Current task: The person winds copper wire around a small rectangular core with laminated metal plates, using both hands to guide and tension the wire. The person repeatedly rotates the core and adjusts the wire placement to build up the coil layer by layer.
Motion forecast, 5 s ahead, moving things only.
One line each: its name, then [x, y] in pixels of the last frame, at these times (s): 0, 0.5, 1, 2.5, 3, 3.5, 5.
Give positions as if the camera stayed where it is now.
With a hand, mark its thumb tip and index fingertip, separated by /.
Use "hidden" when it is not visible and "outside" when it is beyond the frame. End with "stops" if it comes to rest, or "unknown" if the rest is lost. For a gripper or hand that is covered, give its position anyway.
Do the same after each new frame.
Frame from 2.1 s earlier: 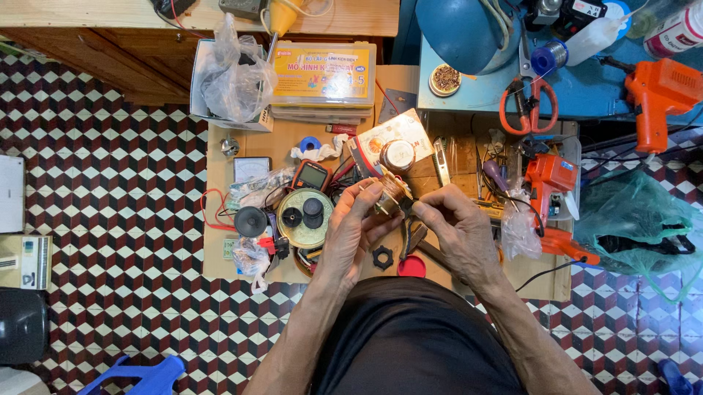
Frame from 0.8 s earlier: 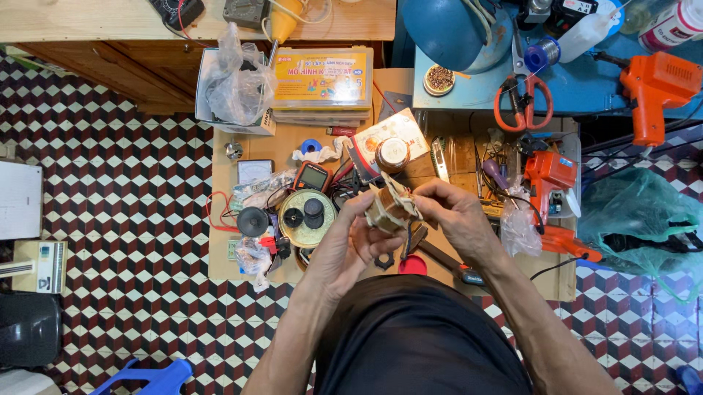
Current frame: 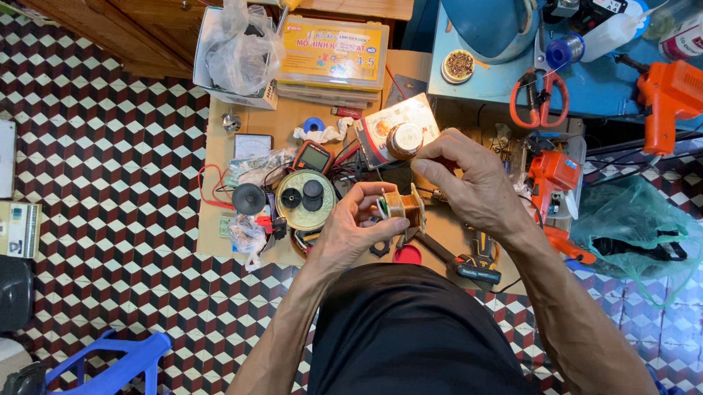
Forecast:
transformer bobbin with copper wire coil: [403, 207] [381, 174] [382, 148] [398, 133] [400, 160] [401, 156] [412, 167]
left hand: [403, 225]/[392, 189] [387, 188]/[366, 160] [383, 160]/[362, 133] [394, 162]/[382, 109] [399, 191]/[390, 130] [399, 187]/[388, 129] [409, 201]/[401, 137]
right hand: [418, 169]/[420, 167] [420, 202]/[423, 197] [416, 185]/[419, 183] [422, 140]/[418, 140] [424, 91]/[424, 95] [431, 112]/[435, 107] [425, 106]/[424, 110]

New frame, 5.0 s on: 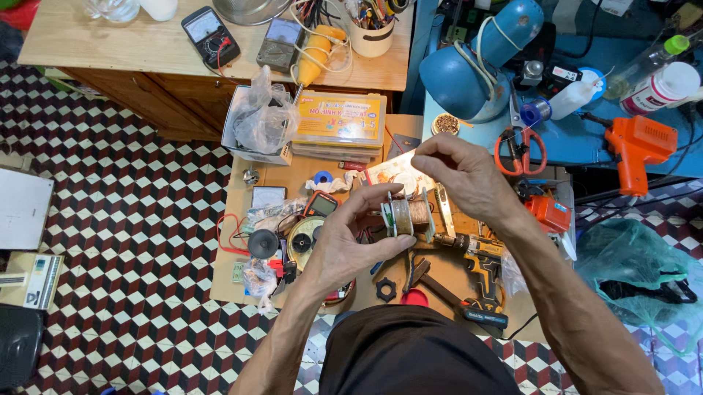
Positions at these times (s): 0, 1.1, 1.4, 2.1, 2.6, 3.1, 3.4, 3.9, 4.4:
transformer bobbin with copper wire coil: [409, 215] [391, 198] [380, 182] [402, 214] [398, 216] [400, 200] [389, 194] [391, 195] [400, 193]
left hand: [408, 244]/[398, 189] [394, 222]/[382, 178] [387, 202]/[371, 161] [400, 242]/[394, 189] [396, 241]/[393, 192] [398, 222]/[392, 179] [391, 216]/[387, 180] [383, 226]/[391, 201] [389, 222]/[400, 202]
right hand: [418, 163]/[418, 167] [435, 212]/[435, 210] [428, 237]/[429, 236] [411, 173]/[412, 177] [422, 186]/[426, 184] [433, 235]/[434, 236] [438, 244]/[439, 242] [430, 250]/[431, 251] [432, 248]/[433, 249]

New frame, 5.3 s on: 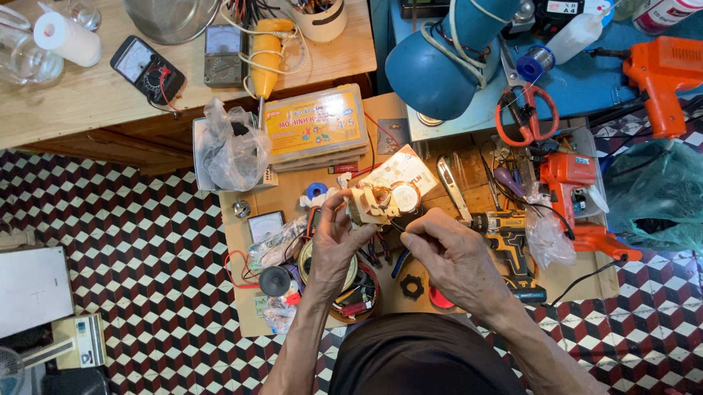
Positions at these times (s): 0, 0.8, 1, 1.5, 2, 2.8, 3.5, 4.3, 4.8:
transformer bobbin with copper wire coil: [373, 204] [379, 198] [394, 211] [412, 237] [402, 224] [385, 204] [387, 204] [379, 201] [398, 213]
left hand: [374, 228]/[354, 190] [377, 204]/[367, 180] [383, 221]/[380, 189] [411, 260]/[406, 215] [402, 243]/[388, 200] [386, 237]/[384, 209] [378, 231]/[390, 206] [390, 219]/[365, 182] [403, 242]/[381, 188]
right hand: [406, 240]/[409, 237] [422, 223]/[420, 224] [418, 203]/[413, 207] [419, 192]/[427, 190] [433, 230]/[439, 227] [450, 260]/[453, 264] [463, 241]/[463, 239] [450, 265]/[450, 266] [430, 218]/[426, 225]

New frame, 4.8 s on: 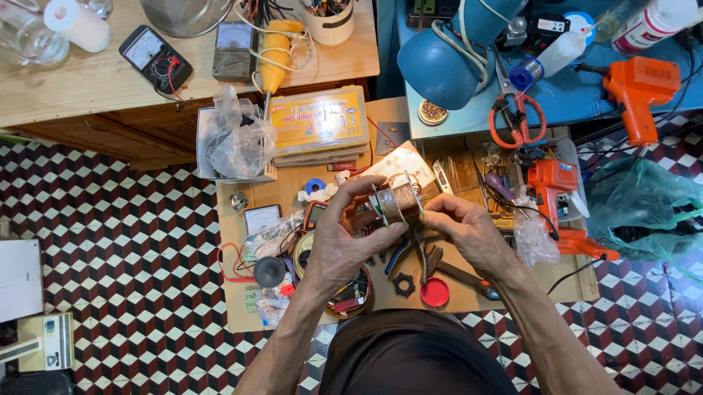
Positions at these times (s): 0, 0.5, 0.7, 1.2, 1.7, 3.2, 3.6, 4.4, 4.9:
transformer bobbin with copper wire coil: [398, 203] [404, 221] [403, 220] [392, 205] [394, 202] [390, 237] [393, 239] [401, 244] [383, 221]
left hand: [402, 230]/[383, 179] [402, 253]/[391, 198] [401, 246]/[392, 194] [394, 230]/[379, 186] [389, 218]/[380, 185] [375, 225]/[382, 226] [388, 238]/[384, 224] [399, 267]/[386, 217] [385, 244]/[371, 209]
right hand: [426, 215]/[421, 222] [415, 177]/[420, 180] [416, 188]/[419, 187] [426, 231]/[430, 229] [417, 236]/[419, 238] [405, 206]/[402, 209] [404, 207]/[403, 211] [426, 229]/[428, 228] [444, 274]/[447, 275]

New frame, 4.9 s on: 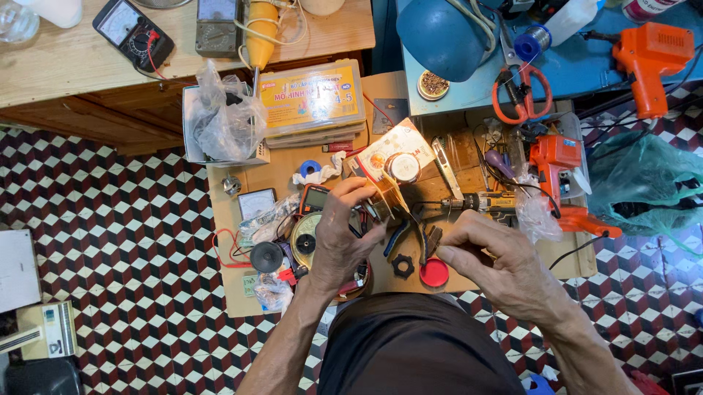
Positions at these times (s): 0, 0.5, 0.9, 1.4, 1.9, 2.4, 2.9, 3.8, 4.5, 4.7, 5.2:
transformer bobbin with copper wire coil: [381, 201] [381, 196] [403, 223] [400, 218] [401, 197] [396, 181] [393, 187] [401, 134] [393, 162] [412, 201] [393, 187]
left hand: [384, 224]/[369, 189] [387, 217]/[364, 180] [404, 250]/[387, 204] [401, 239]/[386, 196] [404, 222]/[384, 177] [397, 207]/[376, 165] [391, 211]/[382, 170] [407, 173]/[382, 110] [402, 195]/[366, 140] [416, 240]/[391, 178] [397, 217]/[373, 165]
right hand: [445, 253]/[447, 255] [433, 248]/[435, 252] [403, 180]/[399, 185] [420, 200]/[421, 198] [432, 228]/[433, 228] [433, 227]/[434, 227] [446, 218]/[448, 217] [441, 168]/[438, 174] [414, 162]/[409, 169] [404, 140]/[404, 148] [418, 167]/[420, 164]

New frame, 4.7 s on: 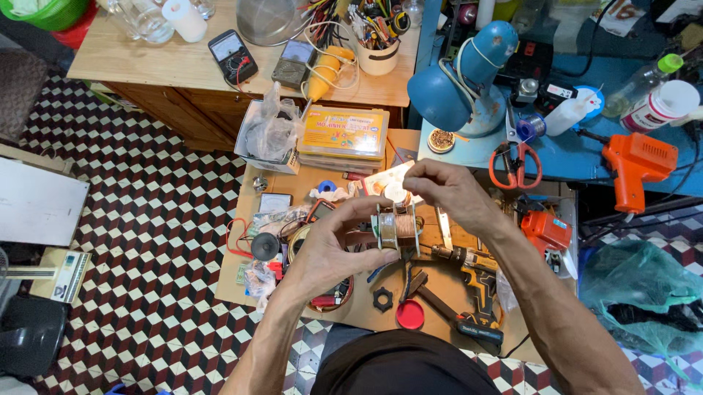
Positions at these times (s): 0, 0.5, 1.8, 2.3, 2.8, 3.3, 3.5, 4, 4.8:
transformer bobbin with copper wire coil: [397, 226] [388, 216] [388, 178] [397, 199] [397, 189] [389, 191] [389, 179] [393, 199] [395, 203]
left hand: [391, 259]/[385, 203] [384, 241]/[377, 195] [387, 201]/[379, 154] [393, 223]/[390, 179] [389, 215]/[389, 164] [388, 214]/[382, 170] [386, 202]/[380, 159] [388, 225]/[385, 176] [390, 226]/[389, 180]
right hand: [408, 182]/[408, 190] [407, 198]/[411, 199] [414, 224]/[414, 225] [422, 178]/[421, 179] [418, 204]/[418, 208] [424, 215]/[421, 213] [413, 230]/[409, 231] [421, 176]/[420, 175] [420, 171]/[418, 170]

